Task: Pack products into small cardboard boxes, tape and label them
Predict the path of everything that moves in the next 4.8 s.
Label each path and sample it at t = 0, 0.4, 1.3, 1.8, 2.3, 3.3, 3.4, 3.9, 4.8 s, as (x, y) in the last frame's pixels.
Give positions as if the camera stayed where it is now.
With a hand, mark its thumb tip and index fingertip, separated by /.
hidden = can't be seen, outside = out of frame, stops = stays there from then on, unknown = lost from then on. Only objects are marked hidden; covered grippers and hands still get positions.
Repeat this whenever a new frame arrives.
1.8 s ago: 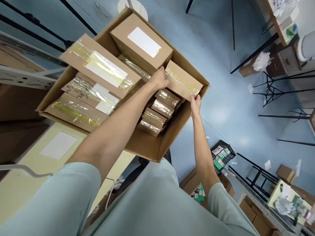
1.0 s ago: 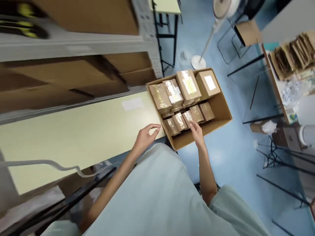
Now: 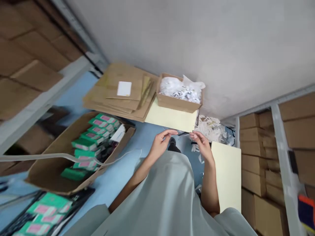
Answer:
green and pink product box: hidden hidden (69, 159) (69, 159) (64, 162) (46, 175) (35, 180) outside (199, 205)
left hand: (172, 133)/(176, 134) (134, 115)/(138, 117) outside (11, 187)/(21, 185) (85, 156)/(80, 163) (64, 174)/(63, 177) (53, 180)/(54, 182) outside (183, 208)/(188, 181)
right hand: (194, 135)/(191, 132) (163, 104)/(161, 106) outside outside/(3, 167) (59, 159)/(62, 158) (48, 167)/(49, 164) (28, 170)/(30, 166) outside (221, 189)/(213, 180)

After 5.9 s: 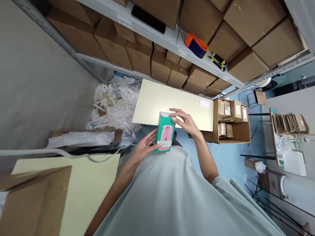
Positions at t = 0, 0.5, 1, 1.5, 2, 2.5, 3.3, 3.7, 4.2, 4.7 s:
green and pink product box: (165, 132) (189, 112) (196, 102) (193, 102) (185, 100) (178, 97) (178, 99) (180, 99) (181, 98) (180, 100)
left hand: (162, 143)/(159, 128) (184, 117)/(183, 114) (194, 115)/(186, 107) (189, 114)/(184, 104) (180, 113)/(177, 103) (172, 112)/(170, 100) (178, 106)/(171, 103) (174, 104)/(175, 105) (178, 108)/(172, 104) (177, 110)/(172, 100)
right hand: (169, 116)/(168, 118) (199, 97)/(191, 97) (202, 93)/(195, 91) (201, 91)/(195, 90) (193, 86)/(187, 92) (182, 88)/(177, 84) (178, 82)/(177, 87) (187, 84)/(181, 85) (185, 84)/(182, 85) (182, 87)/(180, 87)

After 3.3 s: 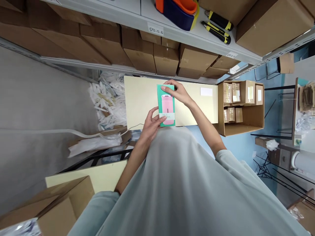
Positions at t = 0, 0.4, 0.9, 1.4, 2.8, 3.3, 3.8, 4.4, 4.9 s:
green and pink product box: (166, 105) (168, 106) (169, 103) (169, 107) (167, 114) (157, 119) (162, 99) (160, 105) (149, 106)
left hand: (167, 116)/(160, 107) (160, 116)/(165, 110) (167, 119)/(161, 110) (165, 123)/(160, 106) (154, 121)/(162, 120) unknown
right hand: (159, 85)/(163, 87) (171, 87)/(166, 85) (169, 87)/(168, 84) (166, 91)/(166, 87) (177, 101)/(174, 93) (160, 133)/(152, 132) (162, 104)/(163, 93) (168, 104)/(164, 112) (157, 106)/(154, 112)

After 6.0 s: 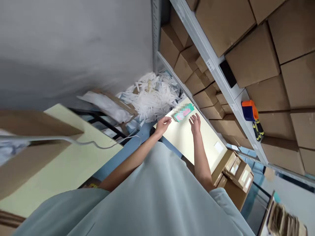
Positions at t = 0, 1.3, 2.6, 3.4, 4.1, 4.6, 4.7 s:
folding cardboard box with white label: hidden hidden hidden hidden outside (211, 202) (215, 185)
left hand: (173, 119)/(170, 119) outside outside outside outside (181, 179)/(178, 173) (189, 164)/(188, 158)
right hand: (194, 116)/(195, 113) outside outside outside (154, 235)/(156, 212) (217, 175)/(219, 165) (216, 171)/(217, 164)

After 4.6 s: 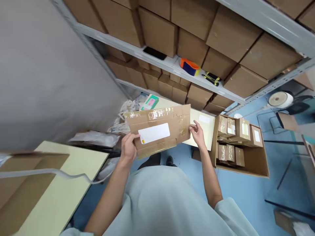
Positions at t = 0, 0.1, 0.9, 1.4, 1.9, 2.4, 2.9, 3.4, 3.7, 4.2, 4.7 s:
folding cardboard box with white label: (158, 130) (168, 123) (170, 110) (175, 107) (179, 113) (181, 112) (182, 114) (177, 117) (175, 117) stops
left hand: (138, 134)/(137, 133) (149, 125)/(149, 123) (161, 109)/(163, 109) (164, 111)/(165, 112) (172, 117)/(171, 117) (176, 118)/(172, 106) (176, 117)/(175, 111) (171, 117)/(168, 114) (171, 116)/(166, 112) (174, 119)/(167, 113) (174, 116)/(166, 112)
right hand: (189, 126)/(192, 120) (192, 127)/(193, 123) (188, 122)/(187, 124) (187, 120)/(186, 118) (182, 119)/(183, 120) (184, 123)/(191, 120) (188, 119)/(194, 114) (186, 121)/(190, 118) (183, 120)/(185, 124) (182, 122)/(184, 126) (182, 121)/(186, 121)

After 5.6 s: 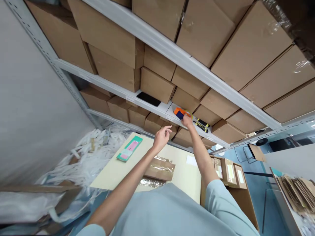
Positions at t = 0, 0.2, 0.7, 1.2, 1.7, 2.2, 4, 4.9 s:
orange and blue tape dispenser: (182, 114) (179, 117) (165, 157) (160, 166) (165, 167) (169, 168) (175, 176) (173, 179)
left hand: (167, 132)/(172, 127) (165, 142)/(168, 138) (157, 169)/(158, 167) (148, 163)/(151, 154) (150, 171)/(155, 165) (149, 175)/(155, 174) (155, 188)/(172, 176) unknown
right hand: (182, 119)/(183, 115) (179, 124)/(181, 120) (159, 164)/(158, 162) (156, 177)/(158, 171) (166, 179)/(165, 180) (171, 177)/(168, 176) (173, 183)/(172, 184) (171, 186)/(171, 185)

